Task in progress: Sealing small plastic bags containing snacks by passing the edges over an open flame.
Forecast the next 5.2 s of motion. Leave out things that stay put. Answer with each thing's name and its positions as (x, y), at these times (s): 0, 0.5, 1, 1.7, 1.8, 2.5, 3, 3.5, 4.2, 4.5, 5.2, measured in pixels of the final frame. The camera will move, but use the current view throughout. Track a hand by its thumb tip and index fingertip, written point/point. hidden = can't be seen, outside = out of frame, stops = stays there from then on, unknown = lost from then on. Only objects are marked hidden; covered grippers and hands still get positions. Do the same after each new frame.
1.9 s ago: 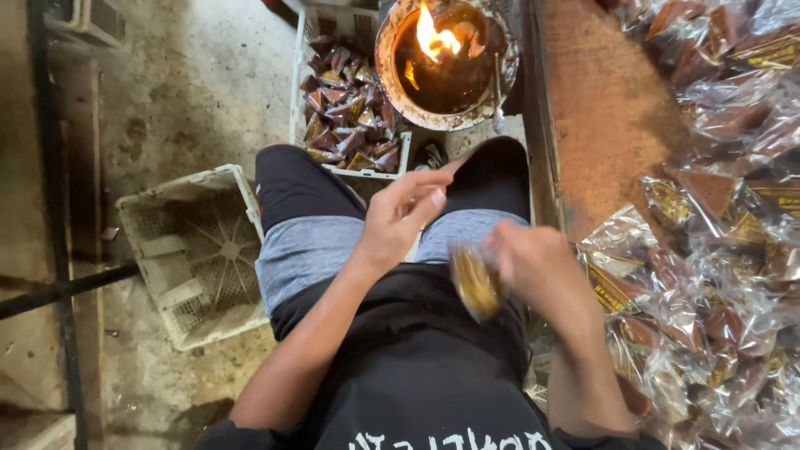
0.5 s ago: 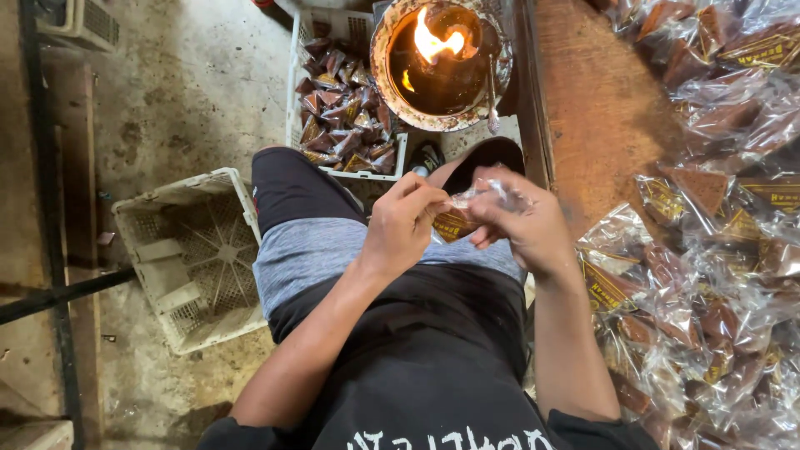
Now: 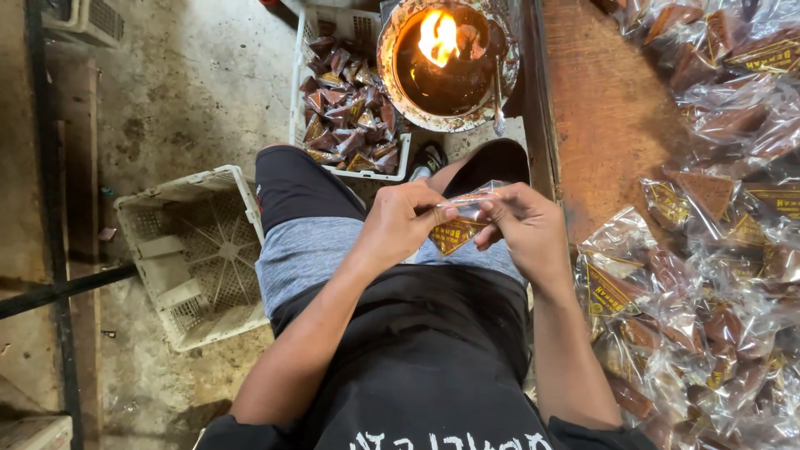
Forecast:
triangular brown snack in clear bag: (458, 225) (444, 190) (442, 197) (450, 164) (421, 126) (423, 112) (445, 170) (446, 193) (354, 124) hidden hidden
triangular brown snack in clear bag: (706, 196) (706, 196) (706, 196) (706, 196) (706, 196) (706, 196) (706, 196) (706, 196) (706, 196) (692, 194) (649, 197)
left hand: (454, 210)/(452, 210) (444, 193)/(435, 192) (430, 175)/(424, 179) (451, 179)/(460, 159) (439, 145)/(436, 138) (435, 93)/(439, 111) (455, 187)/(455, 189) (453, 228)/(461, 167) (381, 178)/(346, 136) (394, 179)/(386, 152) (413, 191)/(412, 170)
right hand: (484, 198)/(483, 201) (459, 212)/(467, 183) (466, 208)/(475, 232) (509, 221)/(521, 209) (518, 228)/(529, 217) (511, 214)/(511, 207) (467, 168)/(468, 162) (437, 203)/(461, 190) (648, 206)/(695, 200) (640, 215)/(693, 198) (636, 193)/(643, 197)

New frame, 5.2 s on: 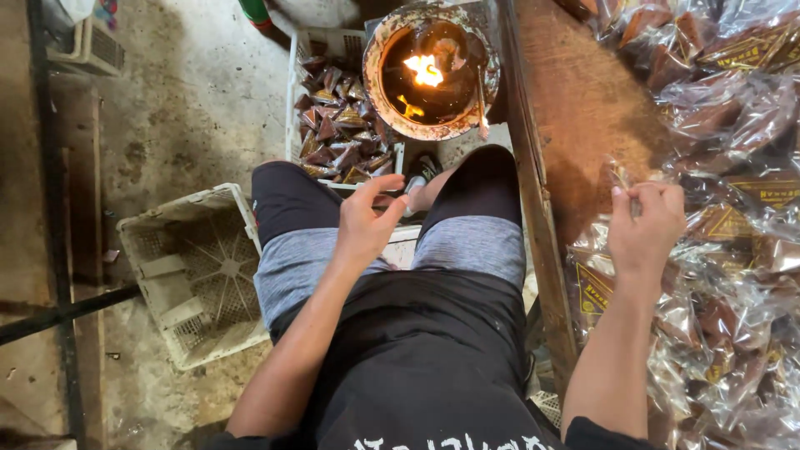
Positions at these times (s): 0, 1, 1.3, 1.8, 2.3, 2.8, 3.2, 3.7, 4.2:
triangular brown snack in clear bag: (629, 194) (438, 216) (424, 207) (434, 221) (458, 249) (449, 229) (438, 219) (445, 228) (464, 226)
left hand: (403, 200)/(401, 180) (466, 227)/(465, 186) (453, 226)/(446, 170) (443, 204)/(454, 183) (470, 278)/(481, 228) (467, 253)/(455, 184) (454, 228)/(438, 190) (446, 223)/(439, 214) (458, 237)/(446, 223)
right hand: (620, 191)/(627, 195) (483, 249)/(489, 243) (479, 244)/(483, 223) (467, 219)/(469, 221) (467, 275)/(464, 278) (560, 175)/(557, 165) (500, 218)/(516, 200) (473, 227)/(495, 191) (512, 185)/(531, 166)

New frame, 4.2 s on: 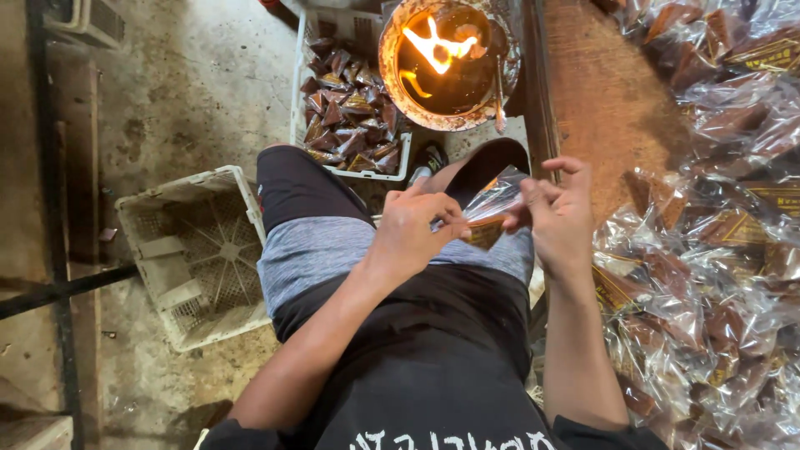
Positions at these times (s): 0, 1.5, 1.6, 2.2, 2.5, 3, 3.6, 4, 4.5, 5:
triangular brown snack in clear bag: (485, 222) (460, 185) (465, 191) (429, 113) (423, 117) (428, 125) (441, 199) (406, 199) hidden hidden
triangular brown snack in clear bag: (652, 196) (652, 196) (652, 196) (652, 196) (652, 196) (652, 196) (652, 196) (652, 196) (655, 201) (558, 204)
left hand: (470, 232)/(459, 217) (453, 200)/(460, 167) (474, 202)/(471, 168) (435, 100)/(445, 116) (433, 92)/(439, 111) (437, 115)/(442, 130) (452, 225)/(449, 169) (413, 223)/(408, 187) (380, 175)/(364, 146) (474, 228)/(463, 149)
right hand: (527, 180)/(547, 162) (487, 188)/(502, 189) (478, 189)/(491, 181) (555, 205)/(558, 197) (548, 211)/(552, 205) (513, 203)/(515, 199) (458, 197)/(468, 203) (488, 177)/(492, 184) (619, 201)/(671, 185) (515, 226)/(532, 172)

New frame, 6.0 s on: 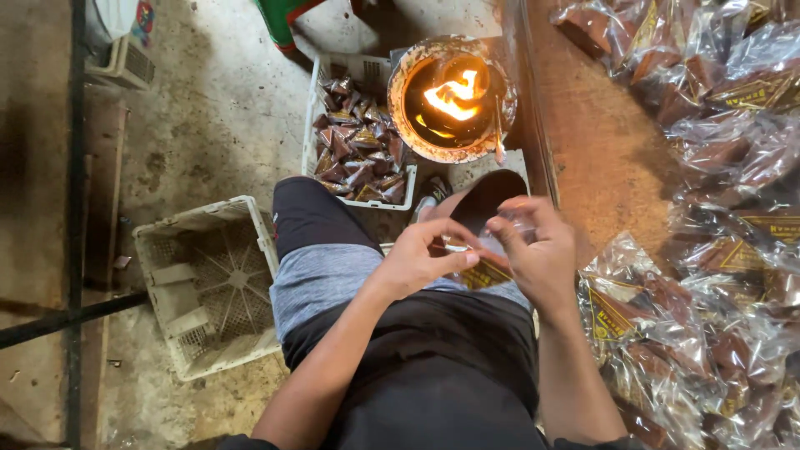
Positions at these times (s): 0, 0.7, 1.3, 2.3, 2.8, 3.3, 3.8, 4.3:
triangular brown snack in clear bag: (485, 262) (469, 246) (463, 214) (432, 148) (437, 142) (449, 199) (432, 230) hidden
left hand: (479, 261)/(478, 243) (460, 237)/(459, 229) (444, 217)/(438, 216) (441, 153)/(443, 163) (449, 130)/(446, 144) (469, 209)/(465, 206) (442, 248)/(434, 207) (385, 199)/(355, 164)
right hand: (488, 221)/(506, 208) (479, 251)/(489, 214) (491, 218)/(489, 206) (559, 213)/(570, 226) (549, 227)/(557, 240) (458, 192)/(462, 188) (455, 203)/(468, 208) (589, 224)/(626, 204)

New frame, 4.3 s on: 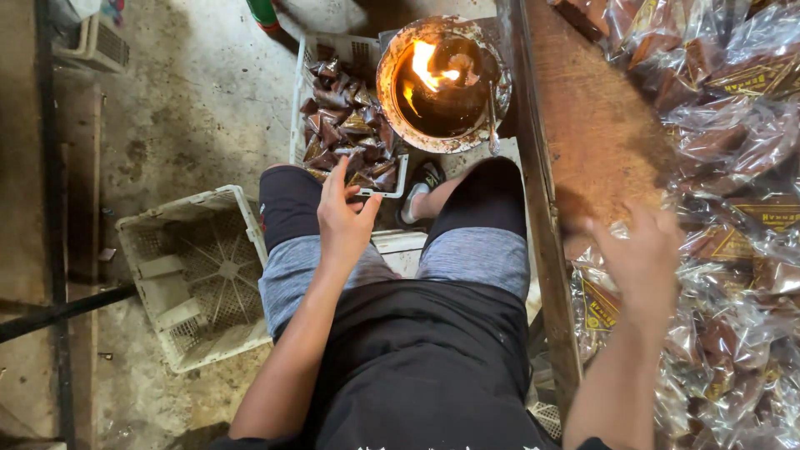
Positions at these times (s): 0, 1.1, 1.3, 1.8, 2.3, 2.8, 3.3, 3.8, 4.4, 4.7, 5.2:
triangular brown snack in clear bag: (599, 306) (521, 222) (493, 214) (481, 230) (468, 219) (470, 240) (490, 254) (465, 234) (464, 204) (452, 209) (435, 198)
left hand: (377, 194)/(345, 158) (526, 247)/(530, 199) (483, 217)/(486, 190) (457, 197)/(472, 188) (462, 215)/(462, 210) (459, 229)/(467, 203) (483, 253)/(484, 235) (461, 228)/(454, 224) (446, 205)/(439, 206) (426, 185)/(421, 187) (447, 213)/(444, 196)
right hand: (584, 219)/(621, 198) (546, 198)/(554, 200) (508, 227)/(551, 173) (477, 237)/(484, 203) (475, 224)/(467, 206) (513, 234)/(507, 245) (497, 220)/(495, 221) (521, 221)/(525, 220) (479, 218)/(487, 199) (482, 207)/(493, 230) (537, 218)/(548, 226)

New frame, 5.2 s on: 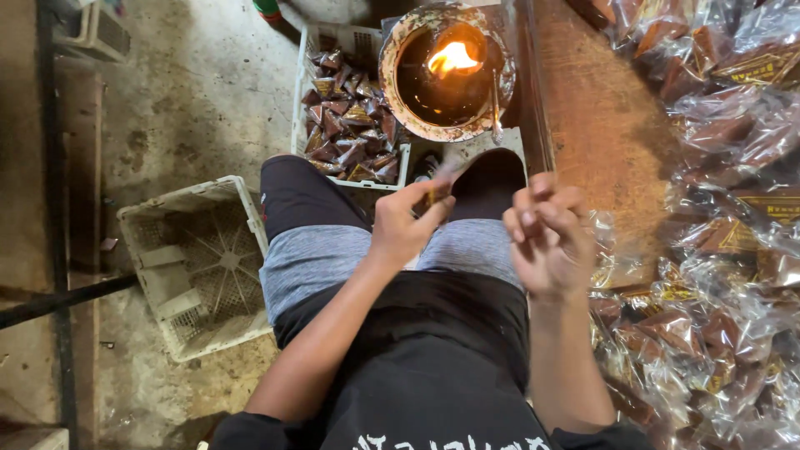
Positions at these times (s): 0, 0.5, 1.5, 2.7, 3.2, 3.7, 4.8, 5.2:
triangular brown snack in clear bag: (436, 188) (460, 208) (428, 125) (419, 214) hidden hidden hidden hidden
triangular brown snack in clear bag: hidden hidden hidden hidden hidden (751, 125) (485, 259) (467, 226)
triangular brown snack in clear bag: (711, 129) (711, 129) (711, 129) (711, 129) (698, 133) (686, 138) (681, 148) (681, 148)
left hand: (449, 203)/(445, 185) (475, 231)/(467, 230) (449, 124)/(439, 135) (431, 243)/(436, 192) (420, 214)/(405, 182) (424, 208)/(422, 189) (483, 244)/(473, 241) (463, 216)/(459, 218)
right hand: (539, 207)/(550, 215) (476, 225)/(489, 155) (511, 193)/(509, 182) (470, 197)/(502, 182) (670, 109)/(725, 96) (746, 125)/(738, 135) (500, 220)/(539, 183) (493, 224)/(511, 184)

